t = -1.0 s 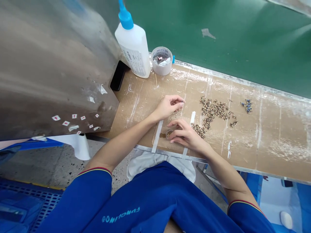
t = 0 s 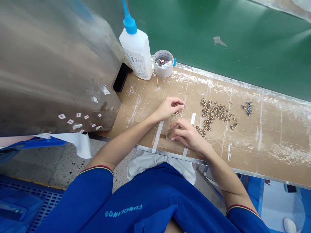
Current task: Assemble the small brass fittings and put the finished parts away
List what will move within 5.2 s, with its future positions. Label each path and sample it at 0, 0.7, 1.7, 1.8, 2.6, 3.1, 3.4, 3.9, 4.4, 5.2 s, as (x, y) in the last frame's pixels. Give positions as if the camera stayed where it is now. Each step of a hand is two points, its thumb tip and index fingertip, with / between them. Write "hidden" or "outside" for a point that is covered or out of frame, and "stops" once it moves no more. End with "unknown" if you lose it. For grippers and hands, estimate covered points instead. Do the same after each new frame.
thin wooden toothpick: (172, 135) (174, 134) (195, 113) (195, 112) (193, 113) stops
small blue-gray stem: (184, 106) (184, 106) (188, 112) (188, 113) (187, 115) stops
left hand: (183, 107)/(185, 107) (183, 108)/(184, 107) (186, 115)/(189, 114) (186, 116)/(189, 116) (184, 116)/(188, 117) stops
right hand: (170, 135)/(170, 140) (175, 133)/(175, 136) (200, 112)/(198, 113) (202, 110)/(200, 112) (196, 111)/(196, 113) stops

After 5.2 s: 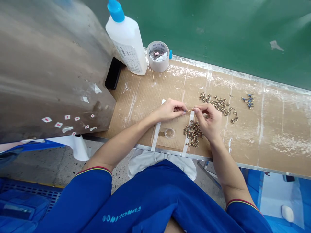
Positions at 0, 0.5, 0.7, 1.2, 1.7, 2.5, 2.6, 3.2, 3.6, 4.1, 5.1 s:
thin wooden toothpick: (191, 110) (191, 110) (191, 110) (191, 110) (191, 110) (184, 123) (175, 131) (172, 135) stops
small brass fitting: hidden hidden hidden hidden hidden hidden hidden (202, 111) (201, 109) (204, 105) (188, 109)
right hand: (194, 108)/(194, 111) (194, 109)/(193, 112) (194, 109)/(192, 112) (193, 108)/(192, 111) (193, 109)/(192, 112) (187, 123)/(187, 126) (179, 130)/(178, 133) (205, 111)/(202, 112) (200, 107)/(204, 114) (204, 104)/(204, 107) (186, 110)/(188, 110)

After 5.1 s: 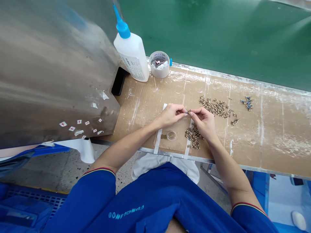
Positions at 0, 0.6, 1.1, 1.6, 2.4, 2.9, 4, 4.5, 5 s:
left hand: (187, 114)/(186, 117) (183, 115)/(181, 119) (182, 116)/(180, 120) (183, 117)/(180, 120) (186, 113)/(183, 118) (185, 114)/(182, 119) stops
right hand: (187, 113)/(189, 113) (184, 116)/(187, 118) (184, 118)/(187, 120) (182, 116)/(186, 119) (186, 113)/(190, 115) (186, 114)/(189, 116) (187, 113)/(188, 115) (184, 116)/(188, 119) (188, 114)/(189, 116)

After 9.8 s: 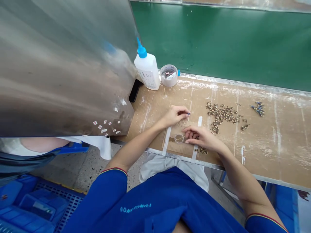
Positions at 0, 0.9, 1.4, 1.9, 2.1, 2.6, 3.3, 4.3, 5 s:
thin wooden toothpick: (182, 140) (180, 139) (181, 139) (193, 128) (198, 117) (198, 116) (197, 118) (195, 119) (196, 125)
small blue-gray stem: (189, 115) (189, 114) (188, 114) (189, 116) (190, 116) (191, 117) (192, 119) stops
left hand: (188, 115)/(189, 117) (188, 116)/(187, 117) (187, 116)/(187, 117) (188, 117)/(187, 119) (189, 117)/(189, 119) (191, 118)/(191, 120) (192, 120)/(191, 122) stops
right hand: (183, 141)/(181, 135) (182, 136)/(179, 141) (184, 135)/(181, 140) (195, 122)/(194, 125) (205, 114)/(204, 116) (203, 114)/(202, 116) (199, 116)/(198, 118) (197, 119)/(195, 122) (198, 124)/(196, 126)

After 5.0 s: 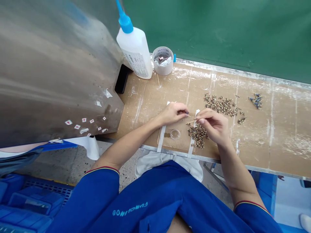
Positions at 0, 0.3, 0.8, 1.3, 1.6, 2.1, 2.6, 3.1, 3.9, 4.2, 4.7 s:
thin wooden toothpick: (194, 120) (176, 134) stops
small brass fitting: hidden hidden hidden hidden hidden (202, 106) (200, 106) (205, 103) (203, 106) (202, 106) (195, 111)
right hand: (196, 120)/(194, 122) (180, 132)/(178, 135) (209, 107)/(206, 107) (204, 109)/(204, 109) (205, 108)/(203, 107) (204, 108)/(201, 107) (200, 105)/(200, 108) (206, 102)/(203, 106) (203, 104)/(202, 106) (202, 106)/(200, 106) (196, 110)/(195, 109)

